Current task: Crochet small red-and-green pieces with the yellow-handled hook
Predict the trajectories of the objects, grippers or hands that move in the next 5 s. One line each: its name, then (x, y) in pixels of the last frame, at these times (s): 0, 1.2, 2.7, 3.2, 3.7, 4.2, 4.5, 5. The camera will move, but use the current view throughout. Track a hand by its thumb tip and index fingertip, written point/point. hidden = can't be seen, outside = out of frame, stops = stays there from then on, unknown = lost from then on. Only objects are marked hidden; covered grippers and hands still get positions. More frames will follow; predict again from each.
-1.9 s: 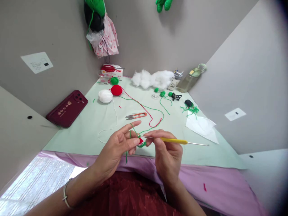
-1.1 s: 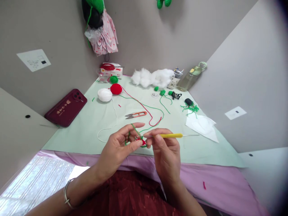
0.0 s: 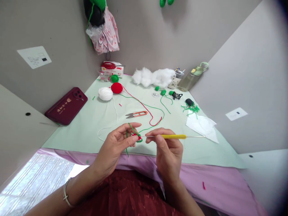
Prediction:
yellow-handled crochet hook: (173, 137) (172, 133) (178, 147) (178, 147) (177, 147) (175, 147) (174, 150) (179, 144)
left hand: (141, 135)/(141, 126) (143, 136)/(142, 129) (142, 136)/(137, 119) (142, 137)/(139, 137) (142, 137)/(138, 138) (144, 138)/(139, 124) (143, 140)/(137, 118) (143, 136)/(141, 132)
right hand: (157, 135)/(153, 135) (155, 131)/(151, 132) (157, 141)/(153, 139) (156, 141)/(153, 139) (156, 141)/(151, 139) (153, 141)/(149, 139) (152, 142)/(147, 141) (159, 137)/(154, 136)

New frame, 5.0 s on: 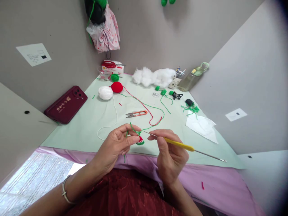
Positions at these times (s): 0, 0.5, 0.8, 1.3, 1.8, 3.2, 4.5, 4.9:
yellow-handled crochet hook: (179, 144) (178, 147) (178, 147) (176, 148) (177, 149) (173, 144) (165, 132) (171, 137)
small red-and-green crochet piece: (140, 140) (141, 140) (141, 141) (141, 139) (139, 138) (143, 143) (142, 144) (143, 147)
left hand: (143, 135)/(141, 132) (142, 136)/(140, 135) (143, 136)/(140, 136) (143, 137)/(140, 136) (141, 136)/(137, 137) (144, 140)/(140, 123) (144, 138)/(144, 130) (146, 141)/(141, 142)
right hand: (159, 137)/(154, 135) (156, 141)/(152, 138) (156, 140)/(152, 138) (154, 141)/(150, 139) (154, 142)/(151, 139) (152, 138)/(148, 137) (154, 133)/(149, 134) (151, 133)/(146, 133)

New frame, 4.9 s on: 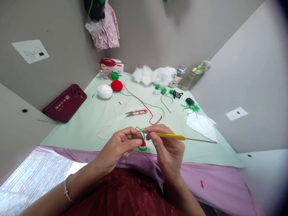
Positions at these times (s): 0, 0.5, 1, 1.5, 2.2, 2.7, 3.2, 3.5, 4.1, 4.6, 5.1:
yellow-handled crochet hook: (172, 136) (161, 129) (178, 126) (177, 134) (176, 137) (173, 148) (169, 156) (171, 164) (177, 155) (175, 153) (148, 174)
small red-and-green crochet piece: (143, 146) (142, 148) (137, 146) (137, 146) (136, 144) (138, 141) (141, 143) (142, 140) (138, 138) (136, 138) (135, 132)
left hand: (146, 140)/(141, 141) (146, 140)/(145, 144) (141, 138)/(141, 144) (142, 138)/(141, 143) (141, 136)/(139, 142) (140, 134)/(142, 132) (144, 142)/(137, 114) (145, 138)/(137, 115) (140, 137)/(136, 115) (136, 137)/(134, 116) (138, 133)/(134, 115)
right hand: (151, 132)/(147, 132) (141, 130)/(137, 132) (158, 125)/(154, 128) (156, 136)/(151, 136) (153, 137)/(148, 137) (149, 140)/(145, 138) (145, 142)/(140, 139) (152, 145)/(147, 141) (153, 145)/(148, 142) (150, 145)/(143, 144) (140, 147)/(132, 145)

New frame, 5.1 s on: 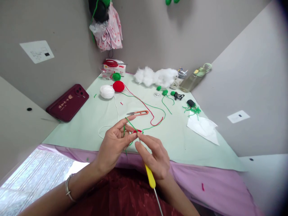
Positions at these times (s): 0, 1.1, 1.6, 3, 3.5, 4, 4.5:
yellow-handled crochet hook: (150, 175) (163, 159) (154, 170) (169, 135) (169, 136) (170, 135) (170, 139)
small red-and-green crochet piece: (137, 132) (134, 132) (140, 137) (140, 143) (139, 146) (141, 144) (143, 142)
left hand: (140, 133)/(136, 116) (137, 132)/(134, 117) (144, 137)/(141, 121) (141, 141)/(140, 119) (143, 143)/(142, 122) unknown
right hand: (142, 148)/(134, 145) (144, 141)/(137, 139) (144, 146)/(139, 141) (155, 136)/(152, 137) (157, 136)/(153, 137) (159, 137)/(155, 139) (150, 137)/(147, 136)

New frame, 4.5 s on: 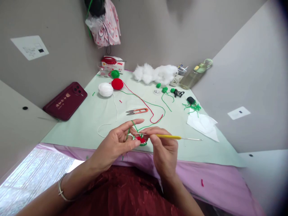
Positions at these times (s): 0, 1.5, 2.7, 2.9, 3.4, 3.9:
yellow-handled crochet hook: (169, 137) (168, 134) (172, 141) (167, 143) (176, 140) (173, 141)
small red-and-green crochet piece: (142, 140) (140, 136) stops
left hand: (142, 140)/(143, 120) (142, 133)/(140, 118) (140, 132)/(142, 127) (141, 134)/(143, 128) (139, 132)/(141, 127) (139, 132)/(137, 132)

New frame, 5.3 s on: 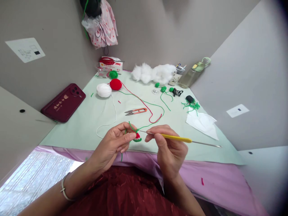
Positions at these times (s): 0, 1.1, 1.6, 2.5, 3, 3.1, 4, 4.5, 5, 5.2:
yellow-handled crochet hook: (176, 138) (171, 154) (173, 153) (176, 142) (174, 144) (173, 146) (171, 149) (170, 148) (168, 140) (168, 142)
small red-and-green crochet piece: (137, 137) (138, 139) (138, 140) (138, 138) (138, 138) (138, 138) (139, 137) (141, 139) (140, 141) (140, 142)
left hand: (140, 132)/(135, 132) (140, 135)/(134, 136) (141, 137)/(136, 135) (141, 134)/(138, 134) (141, 135)/(137, 136) (141, 135)/(137, 136) (141, 135)/(139, 122) (143, 136)/(142, 121) (143, 139)/(141, 118) (144, 139)/(138, 114)
right hand: (156, 134)/(151, 133) (150, 138)/(141, 139) (150, 139)/(143, 137) (153, 137)/(149, 135) (152, 138)/(148, 136) (150, 139)/(146, 136) (148, 137)/(142, 136) (148, 136)/(143, 135) (148, 134)/(143, 134) (147, 137)/(142, 137)

